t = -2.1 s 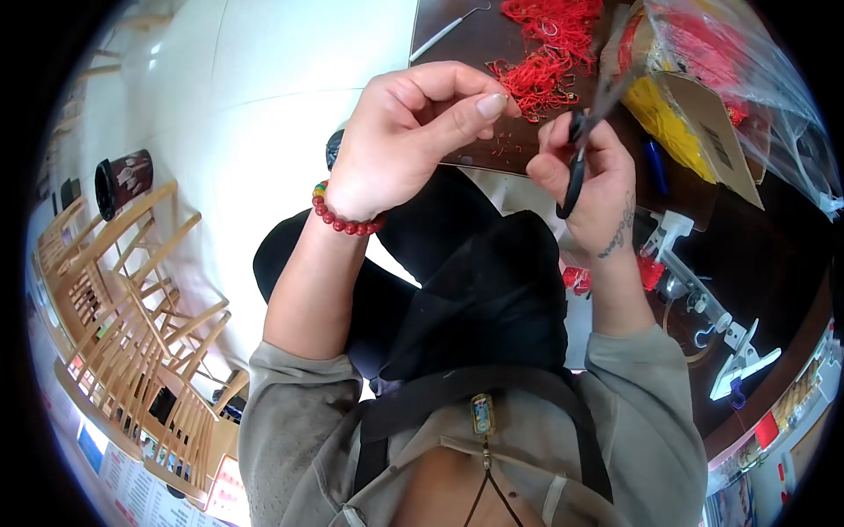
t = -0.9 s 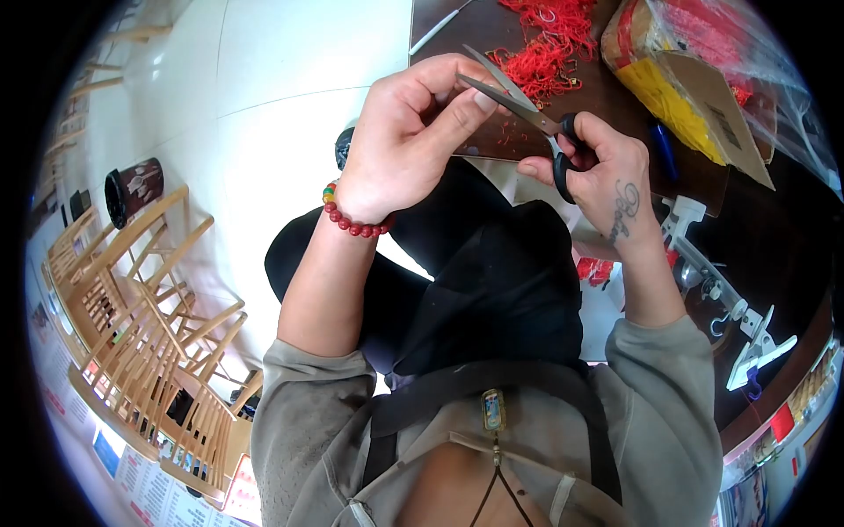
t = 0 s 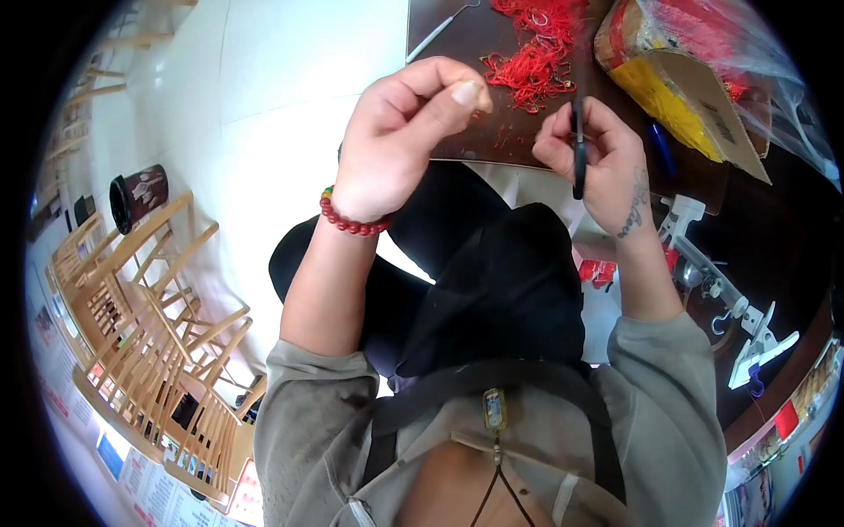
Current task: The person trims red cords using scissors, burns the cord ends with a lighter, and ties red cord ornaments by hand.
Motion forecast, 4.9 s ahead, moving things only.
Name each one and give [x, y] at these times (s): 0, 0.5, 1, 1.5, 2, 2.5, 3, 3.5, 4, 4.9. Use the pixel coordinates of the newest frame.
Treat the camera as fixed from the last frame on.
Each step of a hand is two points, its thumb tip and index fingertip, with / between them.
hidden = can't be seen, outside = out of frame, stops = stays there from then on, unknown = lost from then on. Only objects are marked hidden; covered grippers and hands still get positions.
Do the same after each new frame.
black-handled scissors: [579, 112] [563, 83] [576, 103] [546, 83] [540, 92] [519, 115] [520, 116] [585, 96] [667, 164] [666, 369]
small red cord ornament: [480, 105] [456, 103] [475, 106] [509, 98] [481, 86] [476, 104] [478, 101] [482, 107] [553, 144] [615, 379]
left hand: [469, 82]/[487, 98] [392, 61]/[401, 91] [450, 79]/[465, 72] [480, 119]/[498, 100] [469, 90]/[481, 87] [464, 96]/[477, 96] [466, 92]/[483, 91] [468, 95]/[487, 91] [520, 144]/[551, 128] [599, 365]/[627, 370]
right hand: [531, 146]/[562, 140] [492, 121]/[514, 103] [501, 124]/[519, 114] [509, 116]/[523, 110] [493, 145]/[540, 126] [495, 161]/[538, 133] [493, 157]/[538, 137] [521, 131]/[544, 114] [584, 165]/[607, 156] [618, 376]/[635, 375]

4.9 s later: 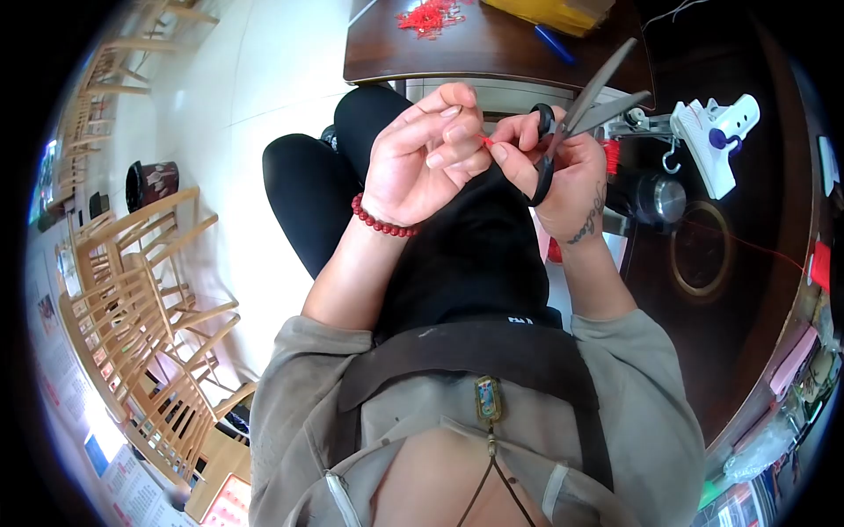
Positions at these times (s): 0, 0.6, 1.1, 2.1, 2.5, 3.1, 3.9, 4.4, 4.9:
black-handled scissors: [562, 130] [621, 186] [637, 224] [619, 199] [591, 193] [514, 50] outside outside outside
small red cord ornament: [487, 141] [552, 179] [610, 209] hidden hidden hidden hidden hidden hidden
small red cord ornament: hidden hidden hidden hidden hidden [389, 0] outside outside [349, 4]
left hand: [446, 110]/[470, 94] [535, 176]/[538, 171] [603, 213]/[598, 209] [573, 168]/[573, 157] [437, 48]/[433, 43] outside outside outside outside
right hand: [499, 150]/[524, 147] [561, 188]/[585, 188] [612, 211]/[622, 212] [614, 202]/[616, 178] [567, 183]/[580, 180] [469, 59]/[485, 49] outside [378, 9]/[391, 0] outside

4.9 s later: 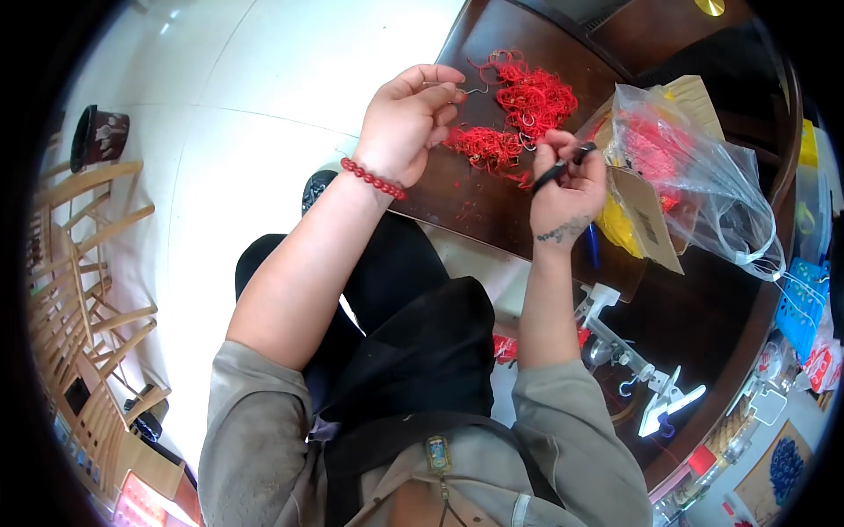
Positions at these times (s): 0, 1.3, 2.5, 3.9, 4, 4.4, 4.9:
black-handled scissors: [578, 155] [539, 141] [561, 142] [567, 145] [578, 140] [575, 140] [571, 149]
small red cord ornament: [452, 125] [476, 125] [487, 130] [502, 143] stops
left hand: [452, 88]/[459, 82] [448, 72]/[457, 61] [458, 86]/[475, 73] [484, 139]/[485, 133] [473, 134]/[472, 131] [485, 151]/[497, 139] [485, 146]/[490, 142]
right hand: [543, 146]/[562, 140] [496, 150]/[516, 152] [494, 149]/[518, 150] [510, 153]/[533, 154] stops

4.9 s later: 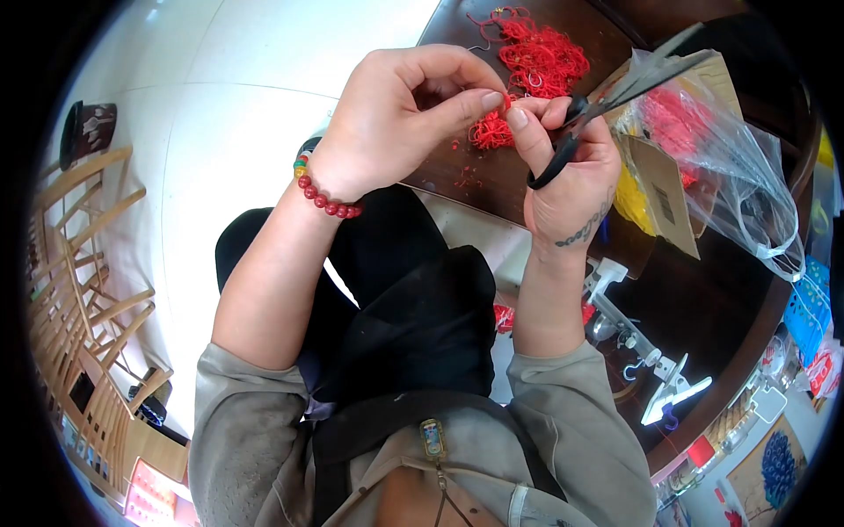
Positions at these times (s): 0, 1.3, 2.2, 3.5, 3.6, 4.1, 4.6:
black-handled scissors: [589, 112] [573, 105] [574, 105] [568, 126] [580, 117] hidden hidden
small red cord ornament: [508, 101] [502, 109] [498, 109] [516, 100] [528, 107] hidden hidden
left hand: [487, 104]/[493, 99] [486, 116]/[483, 116] [484, 111]/[481, 111] [504, 106]/[513, 103] [512, 99]/[519, 71] unknown
right hand: [519, 115]/[548, 117] [507, 114]/[534, 114] [507, 112]/[527, 104] [520, 123]/[550, 128] [529, 123]/[557, 128] [660, 209]/[674, 218] [629, 231]/[637, 196]

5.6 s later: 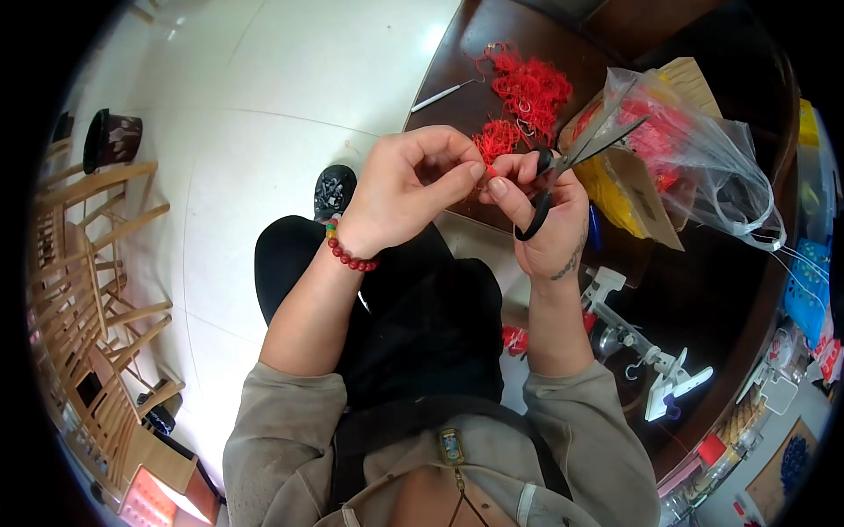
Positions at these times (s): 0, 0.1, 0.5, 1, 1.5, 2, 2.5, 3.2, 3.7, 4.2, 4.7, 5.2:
black-handled scissors: [563, 163] [565, 163] [551, 162] [550, 181] [547, 183] [526, 174] [534, 170] [551, 164] [581, 167] [578, 167] [709, 48] [631, 6]
small red cord ornament: [489, 171] [492, 173] [491, 167] [486, 164] [487, 163] [489, 172] [489, 169] [493, 171] [496, 169] [505, 176] [499, 173] [468, 162]
left hand: [474, 170]/[474, 171] [482, 174]/[482, 174] [478, 171]/[476, 169] [475, 166]/[480, 166] [478, 168]/[479, 170] [478, 174]/[475, 175] [482, 171]/[480, 174] [484, 174]/[485, 178] [485, 171]/[492, 176] [497, 183]/[496, 184] [495, 179]/[493, 181] [461, 157]/[467, 156]
right hand: [497, 183]/[523, 176] [499, 182]/[524, 175] [499, 174]/[515, 153] [496, 178]/[523, 178] [499, 178]/[521, 179] [493, 179]/[514, 158] [496, 189]/[510, 164] [497, 178]/[516, 164] [510, 176]/[534, 169] [522, 166]/[541, 159] [628, 39]/[649, 52] [530, 15]/[559, 6]

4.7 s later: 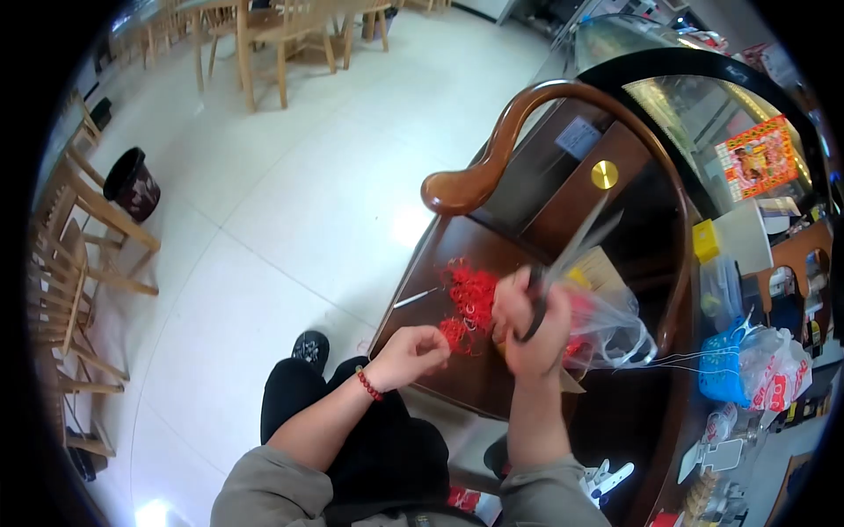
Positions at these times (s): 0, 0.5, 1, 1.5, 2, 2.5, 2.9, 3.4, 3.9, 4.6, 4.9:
black-handled scissors: [550, 277] [514, 267] [478, 346] [485, 348] [476, 348] [457, 347] [468, 342] [458, 339] [457, 342] [474, 344] [483, 344]
small red cord ornament: [450, 352] [433, 345] [436, 347] [439, 346] [439, 350] [437, 355] [437, 355] [437, 356] [437, 360] [441, 364] [444, 358]
left hand: [447, 355]/[446, 357] [429, 341]/[433, 341] [432, 346]/[432, 347] [434, 349]/[433, 347] [431, 353]/[430, 350] [429, 358]/[426, 357] [429, 358]/[430, 357] [430, 358]/[429, 357] [429, 361]/[428, 361] [435, 363]/[435, 362] [437, 358]/[439, 355]
right hand: [509, 287]/[520, 288] [471, 277]/[484, 271] [442, 351]/[457, 348] [442, 353]/[460, 349] [444, 351]/[454, 343] [445, 363]/[454, 351] [442, 358]/[454, 354] [439, 358]/[450, 353] [438, 363]/[449, 353] [445, 361]/[453, 354] [449, 357]/[461, 350]

